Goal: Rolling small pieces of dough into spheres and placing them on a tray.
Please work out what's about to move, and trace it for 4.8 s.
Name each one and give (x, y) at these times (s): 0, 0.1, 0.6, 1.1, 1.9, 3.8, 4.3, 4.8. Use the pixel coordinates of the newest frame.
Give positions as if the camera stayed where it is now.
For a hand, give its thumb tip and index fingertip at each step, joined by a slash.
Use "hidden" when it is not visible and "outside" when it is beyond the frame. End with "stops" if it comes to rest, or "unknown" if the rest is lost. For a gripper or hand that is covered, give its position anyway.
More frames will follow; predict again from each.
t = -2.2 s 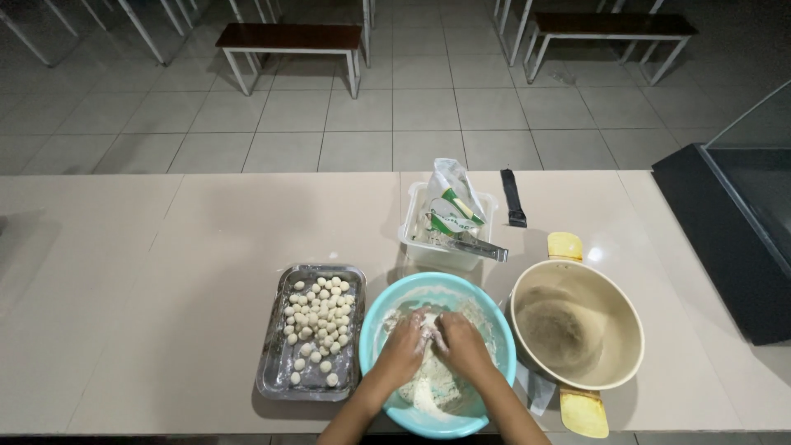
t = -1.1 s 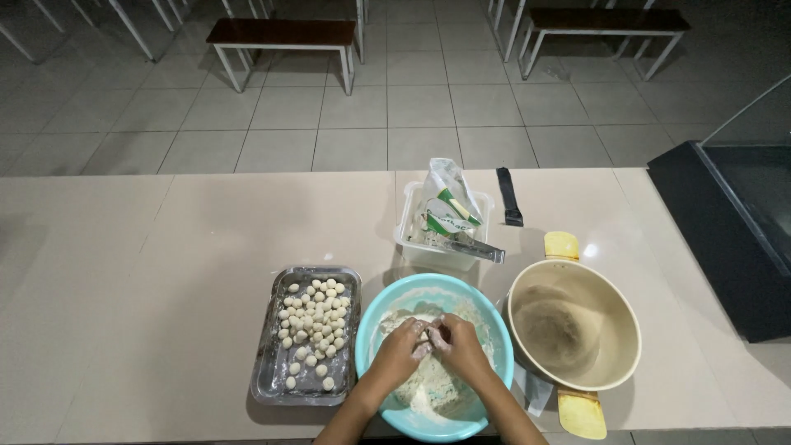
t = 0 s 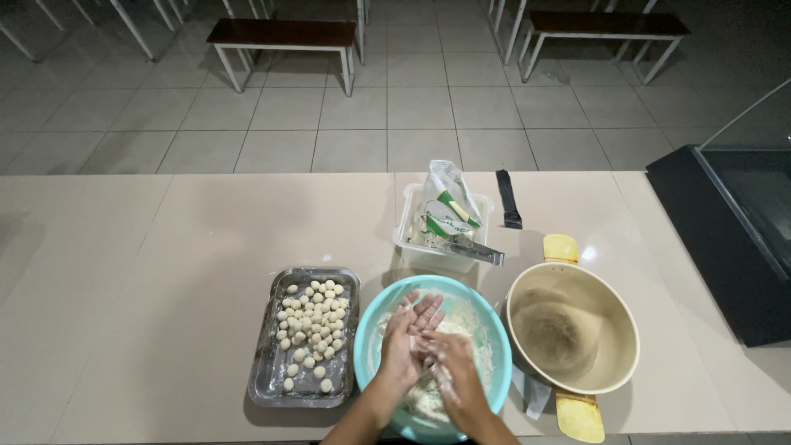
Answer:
small dough ball: (418, 345) (429, 358) hidden hidden hidden hidden (437, 335) hidden
left hand: (405, 308)/(421, 293) (421, 323)/(437, 313) (423, 339)/(447, 321) (404, 324)/(428, 296) (405, 318)/(432, 293) (422, 330)/(447, 306) (424, 315)/(442, 316) (388, 305)/(391, 294)
right hand: (432, 365)/(419, 340) (449, 340)/(441, 321) (435, 326)/(421, 292) (405, 357)/(379, 320) (414, 331)/(392, 296) (408, 338)/(392, 305) (446, 312)/(431, 274) (440, 338)/(433, 317)

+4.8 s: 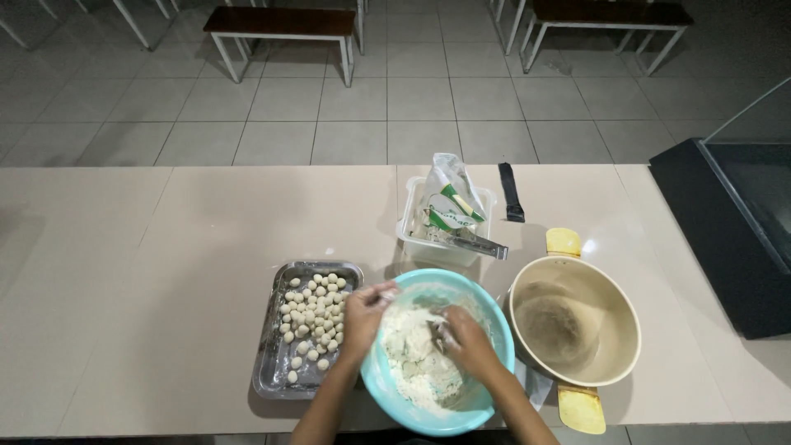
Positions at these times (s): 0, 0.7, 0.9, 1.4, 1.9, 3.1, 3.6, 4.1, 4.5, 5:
left hand: (392, 297)/(395, 287) (426, 352)/(439, 307) (437, 352)/(441, 313) (434, 347)/(430, 293) (434, 338)/(435, 327) (421, 338)/(429, 322) (410, 292)/(431, 282) (401, 304)/(423, 282) (416, 316)/(429, 286) (420, 317)/(446, 291)
right hand: (443, 331)/(436, 310) (434, 344)/(429, 326) (436, 340)/(430, 321) (435, 341)/(436, 325) (442, 338)/(438, 328) (451, 332)/(450, 329) (437, 362)/(427, 330) (433, 347)/(425, 301) (428, 352)/(400, 318) (432, 333)/(413, 289)

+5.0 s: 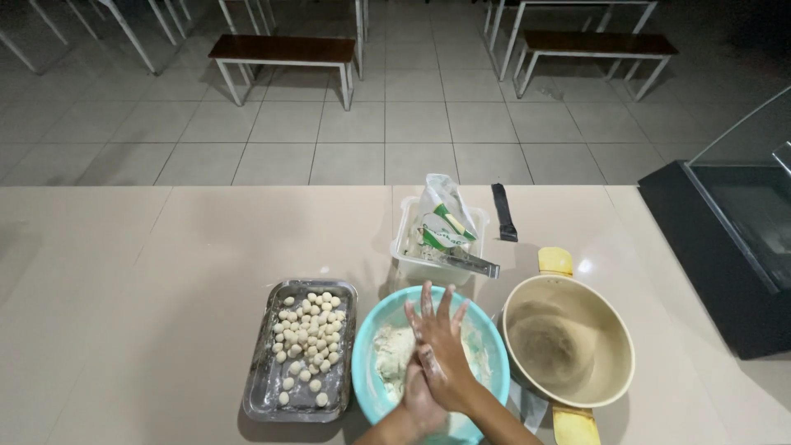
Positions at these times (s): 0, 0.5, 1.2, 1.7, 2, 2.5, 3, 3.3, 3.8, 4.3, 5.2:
left hand: (411, 335)/(437, 308) (406, 344)/(435, 314) (409, 344)/(431, 310) (399, 353)/(406, 310) (408, 328)/(426, 298) (412, 332)/(458, 320) (377, 317)/(384, 310) (339, 314)/(321, 296) (435, 362)/(439, 325) (446, 372)/(431, 320) (439, 369)/(440, 346)
right hand: (422, 350)/(403, 307) (416, 363)/(392, 315) (425, 364)/(402, 312) (407, 386)/(383, 339) (410, 361)/(389, 321) (395, 372)/(371, 338) (448, 337)/(446, 319) (445, 358)/(448, 336) (455, 350)/(455, 334) (453, 343)/(451, 335) (441, 354)/(447, 347)

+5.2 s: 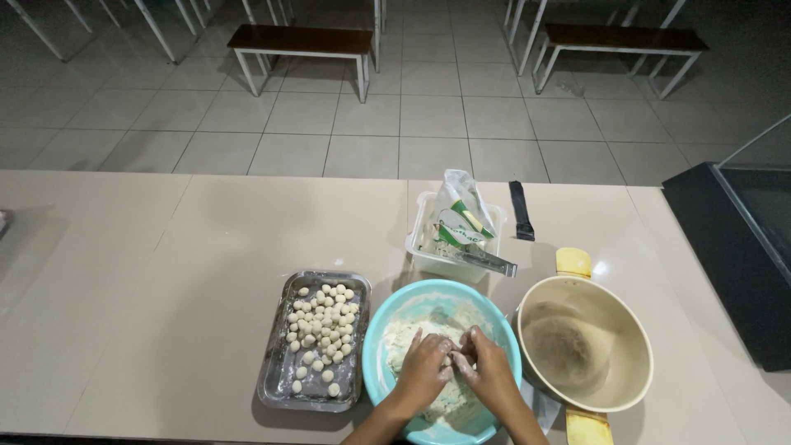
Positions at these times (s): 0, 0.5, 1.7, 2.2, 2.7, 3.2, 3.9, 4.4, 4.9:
small dough ball: (450, 358) (456, 362) (460, 379) hidden hidden hidden hidden hidden hidden
left hand: (453, 370)/(455, 346) (456, 372)/(461, 352) (438, 331)/(450, 319) (418, 343)/(419, 303) (422, 345)/(446, 316) (429, 354)/(441, 317) (409, 352)/(423, 315) (423, 358)/(423, 312) (424, 340)/(428, 301)
right hand: (455, 354)/(461, 348) (464, 365)/(469, 358) (442, 376)/(450, 359) (432, 372)/(422, 331) (441, 363)/(445, 306) (432, 350)/(441, 302) (407, 366)/(419, 319) (436, 331)/(465, 301) (444, 358)/(420, 309)

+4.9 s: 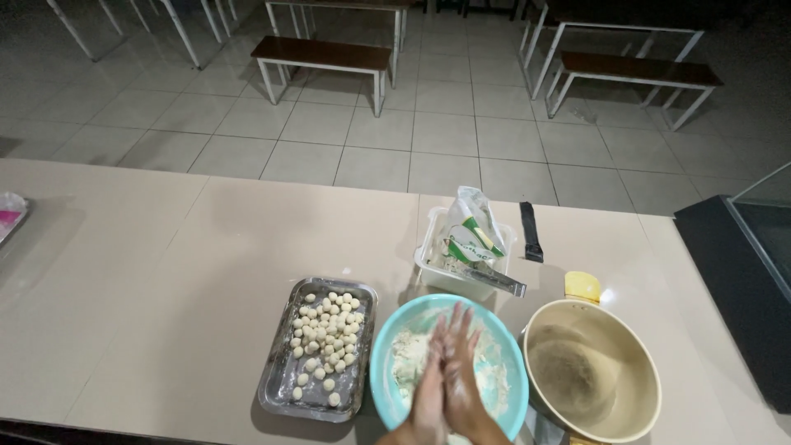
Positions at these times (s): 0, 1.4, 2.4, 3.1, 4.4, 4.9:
left hand: (432, 351)/(436, 312) (433, 355)/(457, 352) (352, 333)/(354, 316) (447, 397)/(467, 361) (458, 398)/(458, 388) (436, 325)/(461, 315)
right hand: (451, 370)/(428, 319) (433, 362)/(425, 326) (468, 407)/(462, 394) (468, 395)/(462, 384) (464, 405)/(462, 392) (449, 387)/(441, 353)

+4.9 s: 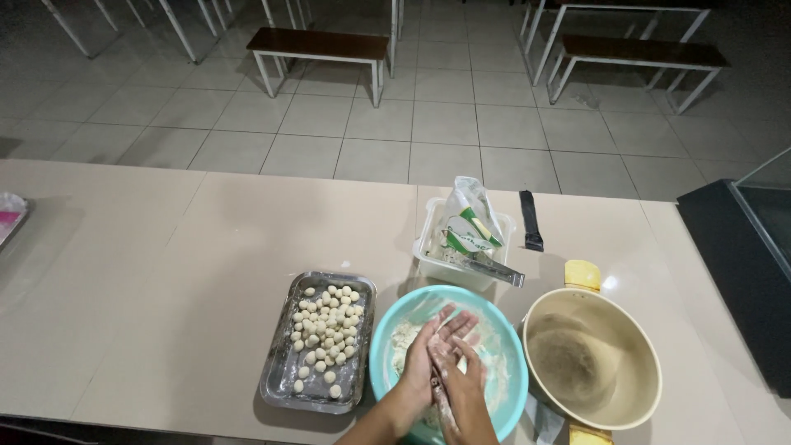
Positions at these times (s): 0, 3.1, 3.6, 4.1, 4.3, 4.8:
right hand: (446, 380)/(437, 347) (431, 406)/(407, 346) (414, 405)/(398, 347) (437, 358)/(428, 309) (444, 372)/(451, 311) (421, 375)/(406, 344)

